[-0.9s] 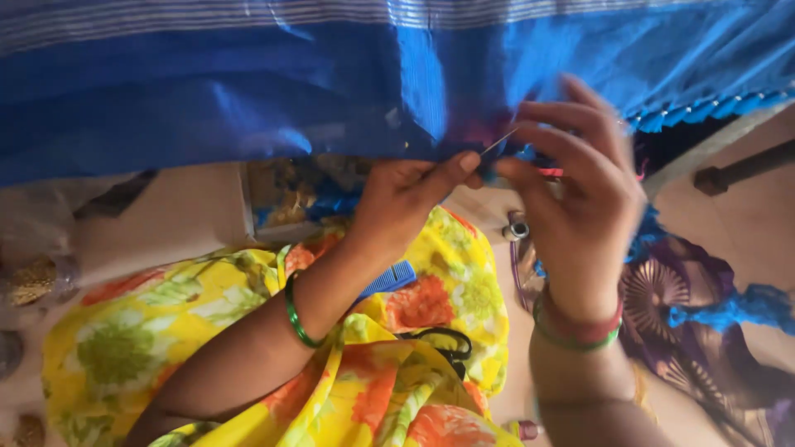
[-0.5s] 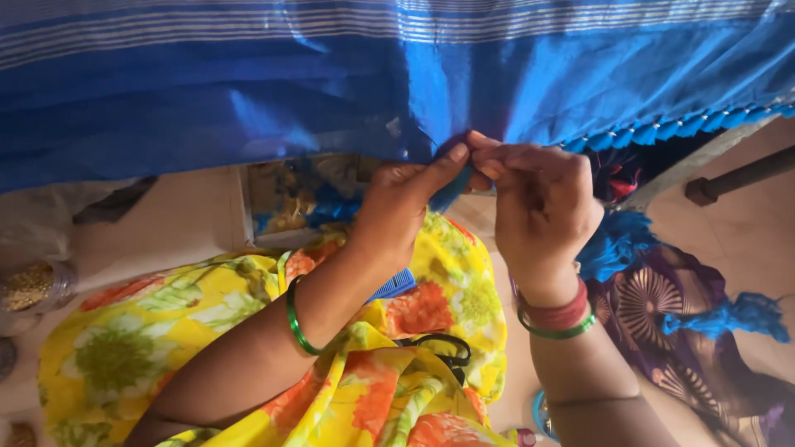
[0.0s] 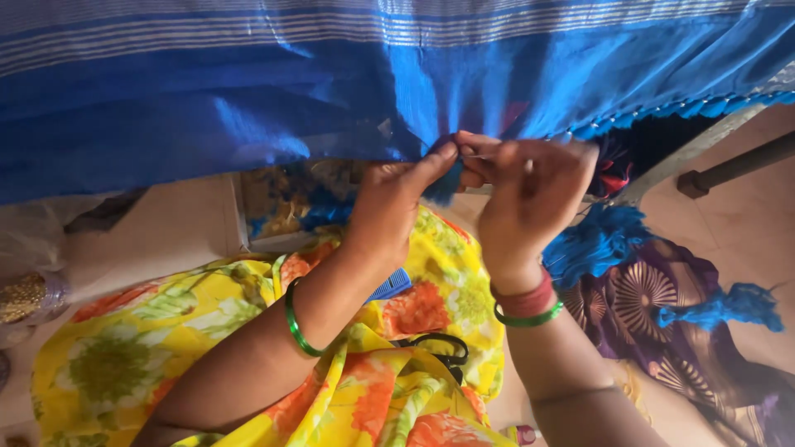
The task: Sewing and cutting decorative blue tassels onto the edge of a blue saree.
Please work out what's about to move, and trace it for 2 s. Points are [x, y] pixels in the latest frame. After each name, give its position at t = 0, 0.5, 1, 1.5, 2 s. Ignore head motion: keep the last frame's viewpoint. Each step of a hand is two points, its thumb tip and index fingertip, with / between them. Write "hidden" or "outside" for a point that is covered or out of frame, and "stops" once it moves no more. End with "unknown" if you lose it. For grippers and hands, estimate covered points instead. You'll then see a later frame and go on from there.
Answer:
thin metal needle: [482, 156] [556, 134] hidden hidden hidden
blue tassel thread bunch: [443, 183] [485, 151] [441, 171] [432, 159] [455, 153]
left hand: [451, 152]/[467, 152] [454, 170]/[465, 163] [435, 176]/[453, 173] [429, 164]/[427, 148] [463, 132]/[453, 146]
right hand: [519, 137]/[538, 139] [584, 130]/[584, 132] [440, 266]/[456, 233] [450, 142]/[441, 141] [401, 253]/[392, 247]

